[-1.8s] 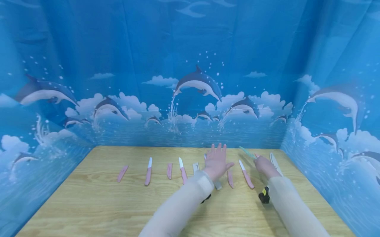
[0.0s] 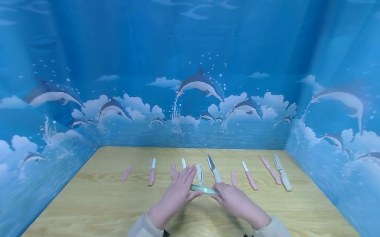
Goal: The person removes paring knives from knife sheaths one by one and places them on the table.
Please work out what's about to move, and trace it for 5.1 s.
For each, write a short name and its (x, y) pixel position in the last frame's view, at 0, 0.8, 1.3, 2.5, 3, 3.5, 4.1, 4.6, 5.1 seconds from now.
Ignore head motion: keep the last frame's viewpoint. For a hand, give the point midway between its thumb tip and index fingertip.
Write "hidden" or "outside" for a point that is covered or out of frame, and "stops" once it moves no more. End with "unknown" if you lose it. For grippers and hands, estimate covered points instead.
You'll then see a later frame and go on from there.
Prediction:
left hand: (199, 180) (205, 190) (204, 192) (202, 197) stops

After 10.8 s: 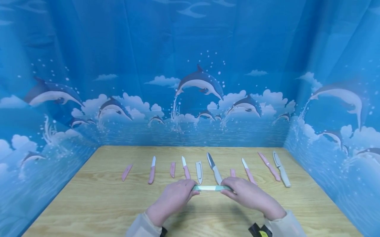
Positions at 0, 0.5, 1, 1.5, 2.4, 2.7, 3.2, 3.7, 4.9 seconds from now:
green-handled paring knife: (217, 188) (218, 187) (220, 186) (215, 189) (192, 202) (191, 202) (191, 210) stops
green knife sheath: (196, 188) (195, 187) (193, 185) (175, 186) (171, 196) (171, 196) (170, 204) stops
left hand: (197, 192) (196, 191) (193, 188) (176, 189) (169, 200) stops
right hand: (220, 192) (222, 191) (223, 189) (218, 194) (194, 209) (193, 211) (190, 211) (194, 204) (243, 153)

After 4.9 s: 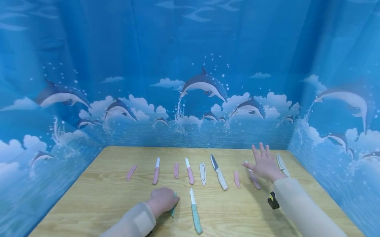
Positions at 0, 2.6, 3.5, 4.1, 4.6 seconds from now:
pink-handled paring knife: hidden hidden (276, 161) (272, 157) (254, 162)
pink knife sheath: hidden hidden (269, 156) (260, 150) (241, 155)

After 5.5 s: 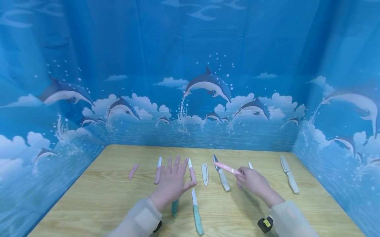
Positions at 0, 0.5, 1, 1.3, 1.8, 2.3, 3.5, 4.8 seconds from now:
pink-handled paring knife: (237, 173) (233, 177) (227, 183) (227, 187) (224, 190) stops
pink knife sheath: (223, 167) (217, 171) (217, 179) (218, 185) (215, 190) (215, 192) stops
left hand: (192, 170) (207, 171) (218, 180) (221, 185) (218, 192) (218, 195) stops
right hand: (235, 175) (231, 179) (225, 185) (223, 189) (221, 192) (220, 194) stops

